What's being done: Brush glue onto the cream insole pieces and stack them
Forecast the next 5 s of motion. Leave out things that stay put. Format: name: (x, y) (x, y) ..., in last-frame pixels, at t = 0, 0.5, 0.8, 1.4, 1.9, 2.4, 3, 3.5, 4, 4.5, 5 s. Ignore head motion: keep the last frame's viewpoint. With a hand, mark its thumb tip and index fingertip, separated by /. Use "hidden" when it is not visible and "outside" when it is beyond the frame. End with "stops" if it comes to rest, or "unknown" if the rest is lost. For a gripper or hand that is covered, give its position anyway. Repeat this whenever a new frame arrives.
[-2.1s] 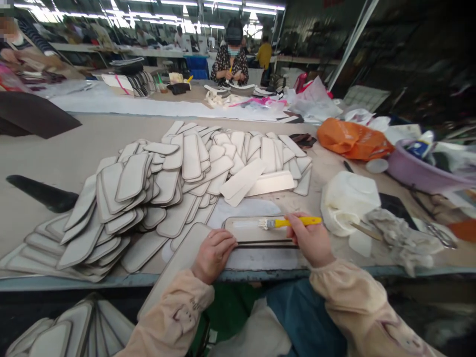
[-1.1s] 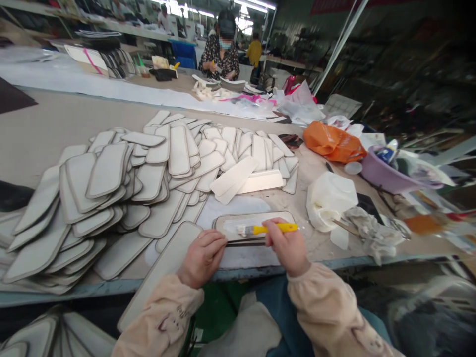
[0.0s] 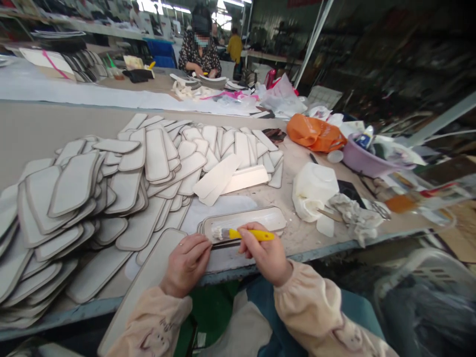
yellow-handled glue brush: (244, 234) (300, 226) (237, 248) (220, 256) (261, 228) (305, 220) (338, 219) (343, 221) (331, 218) (297, 213) (291, 211)
plain cream insole strip: (217, 178) (217, 178) (217, 178) (217, 178) (217, 178) (217, 178) (219, 172) (215, 164) (267, 238) (253, 222) (250, 222)
left hand: (209, 247)/(214, 244) (210, 247)/(213, 243) (210, 247)/(213, 243) (210, 249)/(214, 245) (210, 247)/(216, 244) (210, 249)/(216, 245) (220, 190)/(217, 178) (205, 168)/(201, 169) (240, 235)/(238, 239) (221, 220)/(213, 214) (219, 222)/(210, 216)
right hand: (247, 229)/(243, 233) (294, 223)/(292, 221) (236, 251)/(236, 254) (214, 254)/(213, 252) (260, 225)/(254, 228) (301, 214)/(294, 218) (341, 222)/(332, 215) (341, 225)/(336, 216) (313, 232)/(321, 223) (286, 220)/(289, 215) (282, 218)/(284, 214)

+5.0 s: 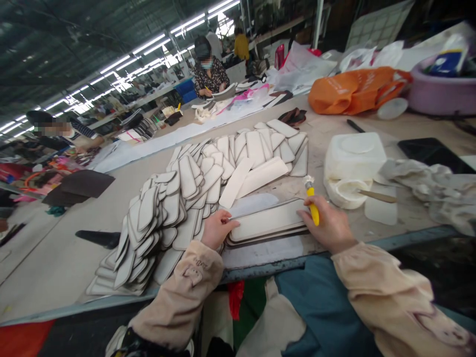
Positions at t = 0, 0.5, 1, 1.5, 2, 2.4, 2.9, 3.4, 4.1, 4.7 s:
yellow-handled glue brush: (312, 200) (311, 201) (315, 202) (315, 200) (290, 211) (300, 214) (300, 216) (303, 215) (322, 205) (346, 210)
plain cream insole strip: (269, 219) (268, 219) (265, 220) (265, 220) (260, 221) (261, 221) (263, 218) (265, 218) (264, 220) (267, 217)
left hand: (238, 223)/(231, 218) (233, 243)/(237, 237) (232, 243)/(237, 237) (232, 244)/(236, 237) (233, 244)/(237, 237) (233, 243)/(238, 237) (262, 255)/(257, 231) (249, 245)/(241, 221) (234, 224)/(228, 218) (215, 201)/(222, 200)
right hand: (302, 210)/(305, 205) (302, 211)/(305, 205) (304, 213)/(306, 204) (304, 213)/(307, 205) (291, 222)/(288, 220) (296, 229)/(294, 224) (297, 229)/(297, 225) (297, 229)/(298, 223) (311, 218)/(312, 214) (327, 219)/(342, 221)

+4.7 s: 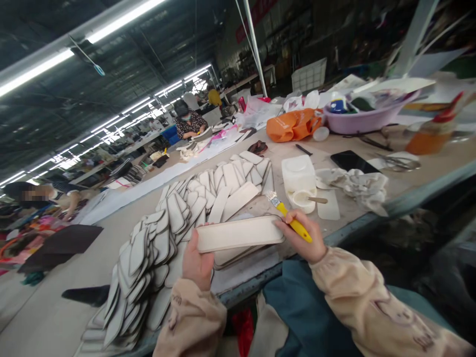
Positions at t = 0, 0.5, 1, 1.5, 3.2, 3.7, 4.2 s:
yellow-handled glue brush: (289, 216) (290, 222) (276, 224) (325, 200) (289, 211) (226, 237) (258, 219)
dark-edged cream insole piece: (239, 234) (243, 240) (202, 234) hidden hidden hidden hidden
plain cream insole strip: (239, 234) (246, 239) (202, 234) hidden hidden hidden hidden
left hand: (197, 230)/(203, 227) (204, 239)/(209, 233) (179, 240)/(179, 231) unknown
right hand: (279, 226)/(288, 225) (277, 228)/(288, 227) (273, 235)/(278, 232) (318, 198)/(317, 199) (288, 208)/(283, 209) (221, 233)/(227, 236) (252, 216)/(259, 227)

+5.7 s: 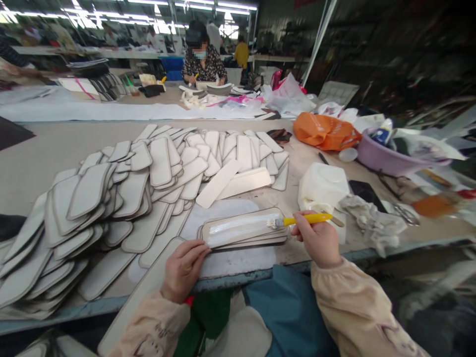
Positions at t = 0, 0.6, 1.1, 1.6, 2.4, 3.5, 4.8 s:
yellow-handled glue brush: (300, 219) (297, 217) (296, 221) (235, 225) (336, 206) (316, 207) (293, 210)
plain cream insole strip: (218, 183) (218, 183) (218, 183) (218, 183) (218, 183) (242, 219) (242, 225)
long grey-cream insole piece: (143, 293) (143, 293) (143, 293) (143, 293) (174, 232) hidden hidden
left hand: (206, 251)/(209, 248) (206, 252)/(208, 248) (207, 251)/(211, 248) (208, 252)/(212, 249) (199, 200)/(193, 197) (217, 223)/(213, 220) (215, 222)/(212, 218)
right hand: (295, 213)/(293, 226) (297, 210)/(290, 223) (299, 216)/(291, 219) (235, 220)/(230, 224) (341, 201)/(329, 199) (301, 214)/(308, 209) (283, 219)/(286, 211)

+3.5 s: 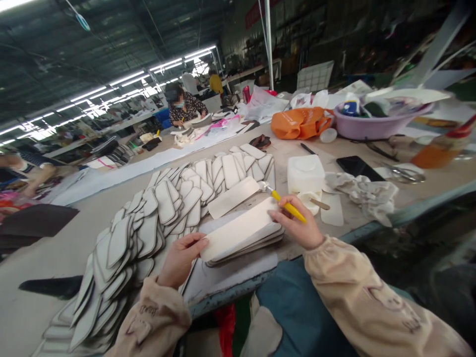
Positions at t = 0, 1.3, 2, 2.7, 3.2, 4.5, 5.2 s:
yellow-handled glue brush: (284, 202) (279, 208) stops
plain cream insole strip: (240, 229) (246, 235) (248, 233) (248, 235) (244, 236) stops
left hand: (208, 240)/(207, 239) (215, 239)/(213, 236) (213, 264)/(217, 258) (214, 265)/(217, 260) (213, 265)/(216, 259) (214, 265)/(217, 259) (228, 263)/(228, 254)
right hand: (272, 212)/(280, 205) (273, 219)/(273, 211) stops

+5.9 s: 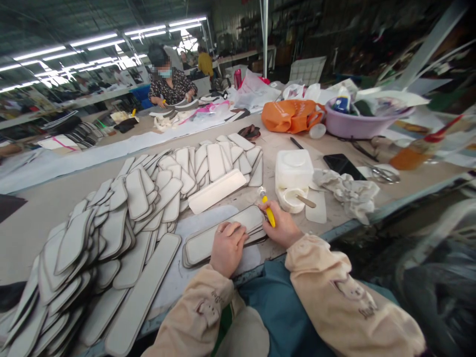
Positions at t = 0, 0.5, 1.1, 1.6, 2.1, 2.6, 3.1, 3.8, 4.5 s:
dark-edged cream insole piece: (223, 234) (223, 234) (223, 234) (224, 235) (224, 236) (223, 237) (222, 237) (221, 237) (217, 226)
plain cream insole strip: (223, 232) (223, 233) (226, 231) (226, 232) (225, 234) (225, 234) (224, 234) (221, 235) (215, 224)
left hand: (247, 235)/(248, 230) (247, 236)/(249, 230) (248, 242)/(247, 231) (183, 254)/(182, 256) (189, 252)/(185, 254) (188, 253)/(184, 255) (187, 253)/(184, 255) (184, 252)/(177, 252) (158, 192)/(154, 191)
right hand: (268, 222)/(262, 209) (267, 222)/(262, 210) (257, 221)/(262, 212) (256, 223)/(261, 212) (256, 223)/(260, 213) (256, 223)/(260, 213) (255, 224)/(260, 213) (258, 219)/(260, 210) (253, 228)/(261, 218)

